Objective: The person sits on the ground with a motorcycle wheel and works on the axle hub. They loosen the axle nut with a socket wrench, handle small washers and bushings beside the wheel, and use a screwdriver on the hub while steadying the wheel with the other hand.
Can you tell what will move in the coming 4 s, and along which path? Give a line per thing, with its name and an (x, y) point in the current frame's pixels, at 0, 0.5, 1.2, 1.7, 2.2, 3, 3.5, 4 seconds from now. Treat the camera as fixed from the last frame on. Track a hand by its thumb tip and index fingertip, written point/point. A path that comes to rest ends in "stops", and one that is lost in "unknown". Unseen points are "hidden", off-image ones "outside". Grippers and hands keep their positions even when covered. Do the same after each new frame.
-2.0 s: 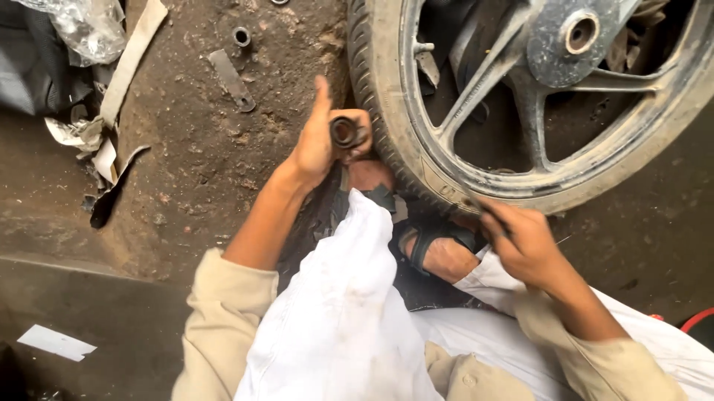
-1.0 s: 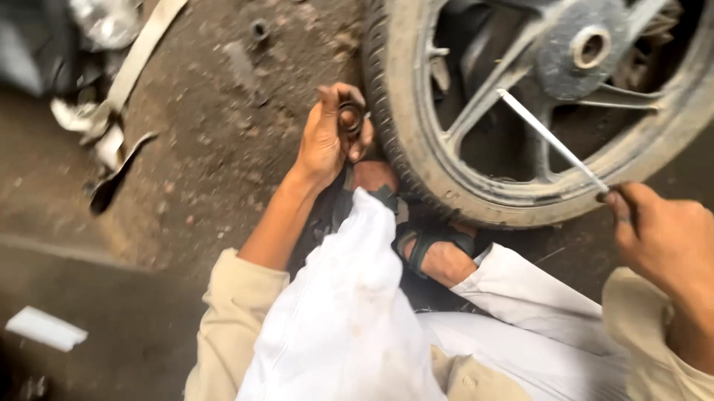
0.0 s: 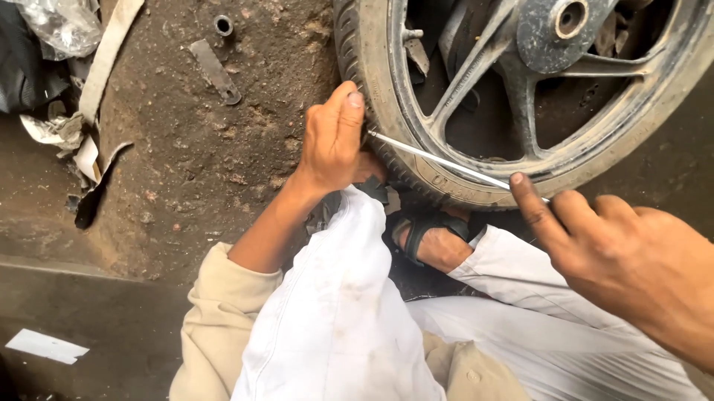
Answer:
long screwdriver with orange handle: (558, 204) (547, 224) (434, 257) (452, 261) (482, 208) (497, 194) (482, 202) (489, 196)
dark round hub seal: (363, 134) (362, 131) (357, 123) (359, 118) (289, 75) (205, 75) (199, 77) (199, 77)
flat metal strip: (214, 72) (214, 72) (214, 72) (214, 72) (214, 72) (248, 67) (296, 48) hidden
left hand: (354, 96)/(357, 118) (348, 92)/(358, 117) (325, 92)/(358, 106) (343, 86)/(364, 104) (301, 72)/(303, 65) (233, 92)/(218, 71) (296, 86)/(291, 61) (238, 104)/(224, 87)
right hand: (577, 232)/(522, 189) (553, 252)/(508, 198) (437, 265)/(418, 244) (453, 263)/(425, 245) (489, 210)/(473, 194) (498, 209)/(484, 188) (487, 208)/(472, 194) (489, 205)/(475, 190)

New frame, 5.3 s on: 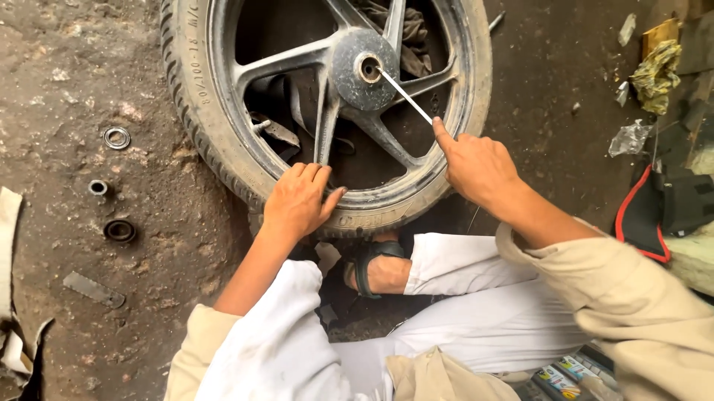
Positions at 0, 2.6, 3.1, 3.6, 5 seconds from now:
long screwdriver with orange handle: (474, 165) hidden hidden (447, 26) (459, 119)
left hand: (342, 191)/(327, 171) (331, 182)/(315, 181) (333, 182)/(317, 182) (334, 180)/(317, 179) (340, 162)/(323, 164)

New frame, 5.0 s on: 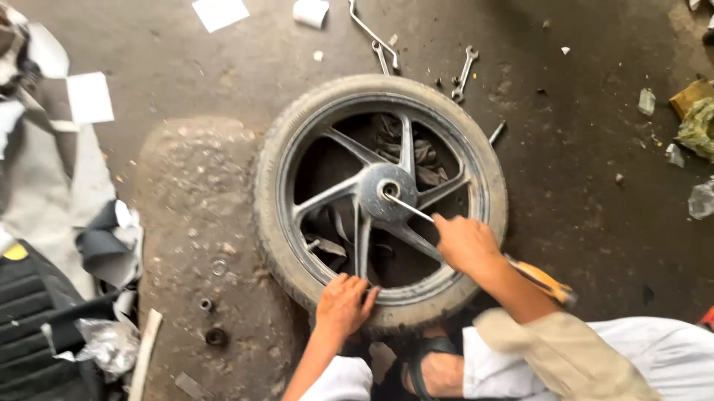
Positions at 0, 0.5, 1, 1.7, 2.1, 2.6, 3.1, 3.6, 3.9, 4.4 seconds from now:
long screwdriver with orange handle: (474, 241) (457, 249) (488, 261) (472, 264) (464, 259) (466, 251) (460, 246) (467, 238) (480, 203) (450, 159)
left hand: (376, 290)/(362, 292) (371, 298)/(357, 298) (372, 335)/(378, 273) (394, 340)/(380, 300) (394, 334)/(379, 295) (392, 331)/(378, 296) (389, 331)/(376, 298) (384, 333)/(372, 299) (386, 334)/(374, 301) (393, 341)/(383, 299)
right hand: (446, 234)/(440, 223) (439, 245)/(434, 234) (468, 254)/(460, 241) (468, 267)/(450, 234) (449, 248)/(430, 228) (433, 229)/(424, 220) (433, 224)/(424, 213) (440, 225)/(429, 212) (453, 207)/(437, 198) (447, 175)/(421, 175)

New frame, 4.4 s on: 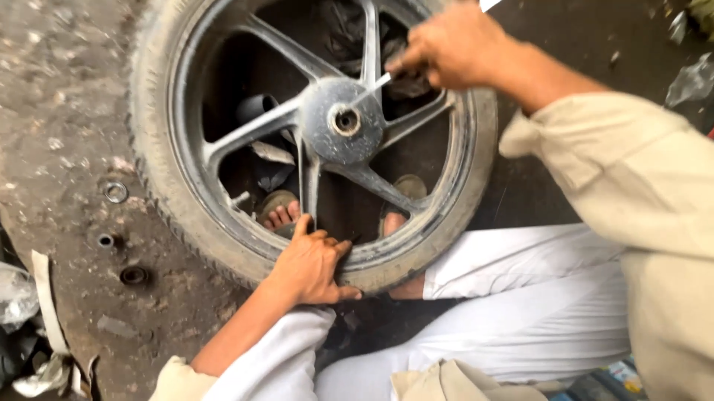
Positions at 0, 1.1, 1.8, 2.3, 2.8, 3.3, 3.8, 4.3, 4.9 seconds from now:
long screwdriver with orange handle: (441, 41) (279, 26) (472, 71) (488, 154) (491, 172) (482, 179) (462, 191) (458, 187) (465, 178)
left hand: (356, 302)/(344, 245) (357, 310)/(344, 250) (360, 308)/(346, 255) (362, 306)/(349, 251) (363, 303)/(353, 246) (364, 303)/(352, 247) (362, 300)/(351, 240) (361, 300)/(351, 241) (366, 281)/(357, 231)
right hand: (433, 69)/(393, 68) (341, 87)/(346, 74) (440, 100)/(417, 102) (432, 157)/(408, 135) (422, 165)/(402, 136) (417, 163)/(401, 134) (408, 175)/(396, 139) (410, 166)/(398, 134) (416, 161)/(414, 152)

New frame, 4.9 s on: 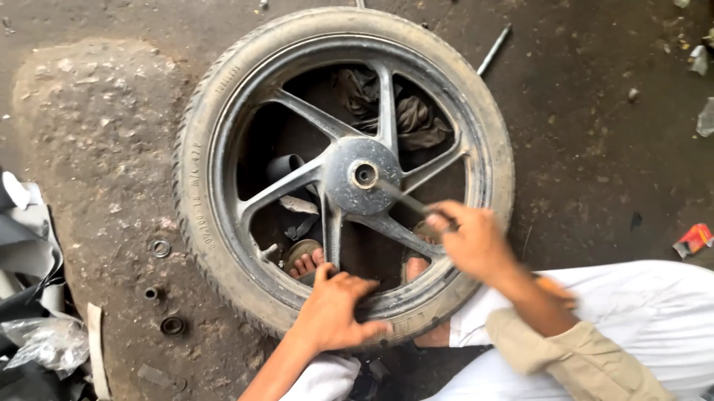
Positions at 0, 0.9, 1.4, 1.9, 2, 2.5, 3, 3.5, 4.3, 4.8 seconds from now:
long screwdriver with orange handle: (474, 237) (360, 306) (359, 307) (362, 312) (360, 309) (355, 313) stops
dark dirty rag: (396, 108) (409, 127) (378, 116) (373, 117) (375, 116) (374, 125) (366, 118) (367, 126) (378, 120) (359, 130)
left hand: (382, 338)/(372, 285) (341, 247)/(356, 272) (341, 248)/(355, 274) stops
right hand: (426, 221)/(424, 212) (451, 147)/(453, 144) (376, 183)/(356, 175) (374, 186)/(364, 180) (372, 186)/(367, 180) (364, 175)/(360, 163) (380, 181)/(370, 165) (372, 177)/(374, 169) (427, 131)/(415, 112) (369, 177)/(362, 172)

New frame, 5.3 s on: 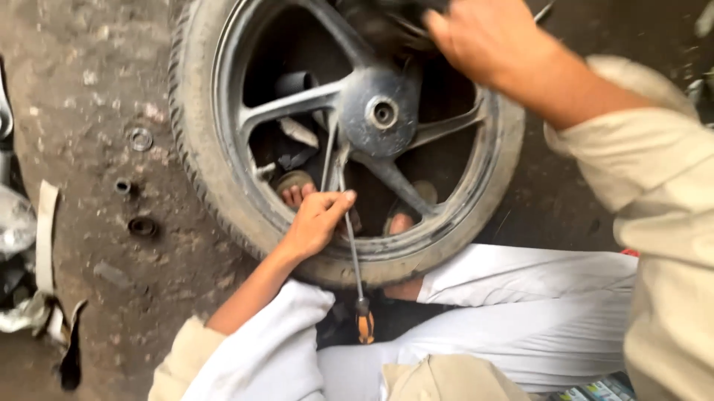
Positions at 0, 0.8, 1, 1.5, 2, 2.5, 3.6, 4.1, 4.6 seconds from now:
long screwdriver with orange handle: (354, 252) (357, 249) (359, 253) (361, 253) (358, 255) (375, 202) (249, 176) (300, 205) (359, 234)
dark dirty rag: (402, 17) (419, 60) (410, 55) (408, 59) (469, 63) stops
left hand: (350, 194)/(353, 222) (356, 192)/(358, 220) (360, 198)/(356, 222) (365, 200)/(363, 228) (365, 195)/(373, 214) (419, 153)/(402, 85) (265, 187)/(236, 189) (281, 221)/(281, 212) (356, 267)/(354, 224)
right hand: (452, 42)/(462, 42) (398, 118)/(399, 107) (406, 113)/(404, 111) (407, 121)/(408, 116) (491, 149)/(498, 136) (384, 180)/(375, 168) (349, 144)/(334, 151) (365, 149)/(348, 158) (377, 153)/(366, 167)

